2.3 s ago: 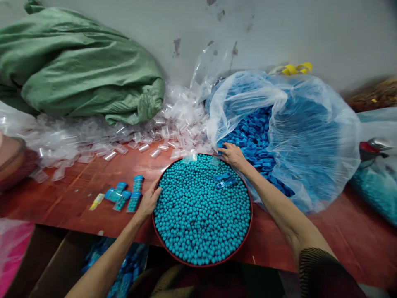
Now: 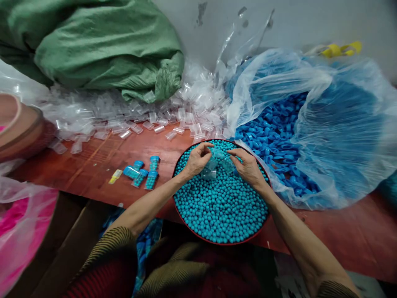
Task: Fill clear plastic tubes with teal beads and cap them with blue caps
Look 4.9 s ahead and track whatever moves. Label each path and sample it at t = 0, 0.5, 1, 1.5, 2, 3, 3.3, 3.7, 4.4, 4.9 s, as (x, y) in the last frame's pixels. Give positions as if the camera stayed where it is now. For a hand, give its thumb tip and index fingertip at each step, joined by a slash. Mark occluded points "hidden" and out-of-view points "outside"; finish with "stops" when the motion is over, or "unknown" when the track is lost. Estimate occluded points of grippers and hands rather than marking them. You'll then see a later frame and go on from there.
clear plastic tube: hidden (208, 174) (204, 178) (208, 180) (209, 180) (212, 181) (212, 186) (211, 183) (215, 181) (215, 183)
left hand: (210, 153)/(213, 147) (205, 178)/(205, 170) (206, 182)/(206, 177) (207, 189)/(210, 185) (209, 187)/(210, 182) (212, 191)/(214, 171) (212, 190)/(214, 178) (208, 190)/(210, 179) (211, 188)/(216, 172) (209, 189)/(216, 174)
right hand: (231, 157)/(225, 154) (211, 177)/(210, 171) (214, 172)/(207, 168) (215, 174)/(207, 165) (215, 180)/(209, 177) (216, 178)/(210, 177) (212, 159)/(211, 156) (212, 159)/(213, 154) (233, 156)/(238, 151) (212, 162)/(215, 171)

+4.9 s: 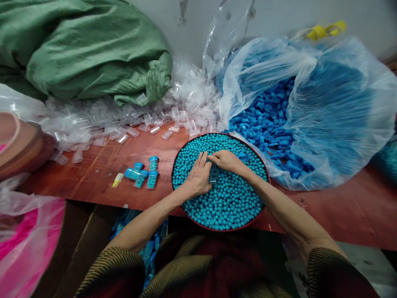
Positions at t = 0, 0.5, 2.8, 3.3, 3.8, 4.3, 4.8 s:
clear plastic tube: (213, 175) (214, 177) hidden (207, 165) (208, 165) (205, 170) (210, 172)
left hand: (208, 182)/(213, 167) (210, 183)/(216, 158) (208, 178)/(200, 158) (216, 172)/(213, 154) (217, 174)/(210, 152) (209, 174)/(205, 163) (211, 176)/(210, 171)
right hand: (208, 156)/(212, 164) (216, 161)/(212, 161) (217, 144)/(207, 145) (224, 140)/(211, 144) (211, 149)/(207, 152) (236, 159)/(234, 155) (244, 173)/(238, 174)

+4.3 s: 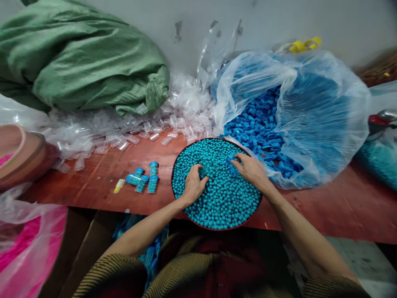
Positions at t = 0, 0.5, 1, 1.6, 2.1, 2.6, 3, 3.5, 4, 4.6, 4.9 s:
clear plastic tube: (203, 173) (207, 174) (207, 172) (205, 173) (206, 177) (204, 182) (206, 185) (206, 182) (207, 192) (159, 182) (158, 186)
blue cap: hidden (235, 173) (214, 168) (212, 172) (214, 178) (208, 177) (208, 179) (208, 176) (205, 180) (163, 176) (162, 180)
left hand: (207, 176)/(203, 166) (209, 178)/(208, 174) (208, 176)/(207, 171) (204, 177)/(206, 170) (205, 180)/(208, 173) (209, 182)/(209, 167) (210, 181)/(211, 174) (209, 183)/(207, 167) (210, 183)/(209, 178) (164, 178)/(164, 171) (190, 172)/(190, 168)
right hand: (231, 162)/(230, 158) (240, 174)/(234, 176) (216, 172)/(214, 165) (218, 174)/(217, 177) (218, 179)/(215, 180) (214, 177)/(211, 179) (217, 183)/(212, 182) (208, 183)/(205, 168) (200, 199)/(205, 172) (224, 159)/(232, 153) (225, 156)/(231, 151)

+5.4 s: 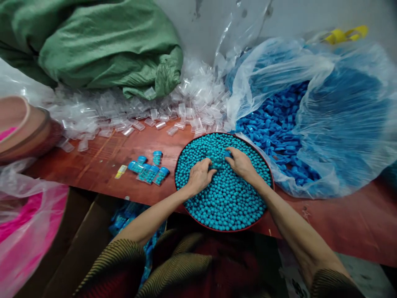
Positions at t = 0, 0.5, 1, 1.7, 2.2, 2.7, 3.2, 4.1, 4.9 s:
clear plastic tube: (213, 165) (214, 164) (215, 166) (212, 172) (212, 174) (213, 177) (211, 174) (207, 186) (189, 184)
blue cap: (228, 155) (222, 162) (220, 164) (216, 167) (216, 168) (214, 170) (214, 167) (205, 175) (188, 171)
left hand: (215, 170)/(213, 166) (214, 169)/(215, 163) (215, 167)/(218, 162) (216, 169)/(218, 160) (219, 174)/(216, 160) (216, 174)/(215, 164) (216, 177)/(214, 160) (210, 178)/(212, 171) (194, 174)/(192, 167)
right hand: (228, 158)/(226, 149) (224, 162)/(219, 160) (223, 160)/(226, 164) (220, 165)/(221, 167) (221, 165)/(223, 171) (219, 174)/(219, 176) (216, 175)/(214, 159) (200, 194)/(205, 167) (184, 196)/(190, 164)

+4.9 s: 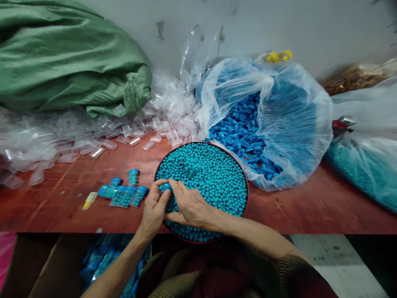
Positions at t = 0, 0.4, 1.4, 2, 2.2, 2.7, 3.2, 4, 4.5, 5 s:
clear plastic tube: (168, 201) (140, 195) (138, 199) stops
clear plastic tube: (188, 172) (188, 171) (187, 169) (191, 172) (190, 171) (194, 171) (192, 174) (195, 181) (192, 180) (190, 185)
blue cap: (166, 188) (142, 185) (143, 191) stops
blue cap: hidden hidden hidden hidden hidden hidden (206, 171) (212, 175) (201, 180) (195, 178)
handful of blue caps: hidden hidden hidden (221, 140) (219, 146) (213, 157) (205, 160) stops
left hand: (170, 190)/(169, 184) (144, 186)/(142, 180) (183, 169)/(183, 164) (192, 176)/(191, 167) (193, 175)/(191, 167) (196, 175)/(195, 168) (193, 176)/(193, 171) (194, 182)/(195, 180) (193, 184)/(193, 179) (195, 186)/(194, 173)
right hand: (163, 216)/(165, 180) (187, 179)/(185, 163) (205, 139)/(208, 140) (226, 137)/(222, 135) (220, 138)/(220, 139) (220, 150)/(217, 150) (211, 172)/(211, 174) (216, 174)/(215, 174) (204, 184)/(197, 176) (197, 181)/(190, 176)

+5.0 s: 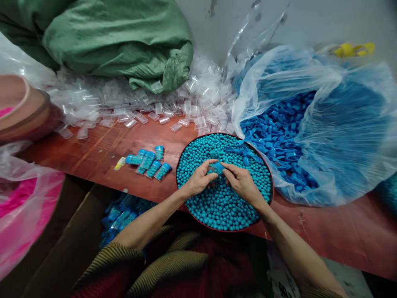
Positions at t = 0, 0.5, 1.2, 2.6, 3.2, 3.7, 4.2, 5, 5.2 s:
clear plastic tube: (214, 172) (215, 173) (215, 179) (207, 182) (164, 173) stops
clear plastic tube: (215, 154) (215, 154) (215, 154) (215, 154) (215, 154) (216, 161) (220, 161) (216, 172) (216, 172)
blue cap: (218, 167) (220, 168) (217, 173) (205, 169) (168, 167) stops
blue cap: hidden hidden hidden hidden (240, 150) (228, 158) (225, 157) (217, 166) (217, 166)
left hand: (220, 174)/(220, 162) (221, 177)/(221, 160) (220, 177)/(219, 168) (203, 174)/(205, 164) (214, 169)/(212, 161) (214, 168)/(217, 161) (218, 165)/(219, 163) (220, 171)/(222, 162) (219, 168)/(220, 162)
right hand: (223, 170)/(215, 164) (226, 170)/(220, 166) (224, 179)/(216, 172) (206, 188)/(211, 166) (239, 150)/(243, 151) (228, 163)/(225, 156) (229, 162)/(224, 156) (223, 171)/(218, 171) (224, 173)/(218, 168)

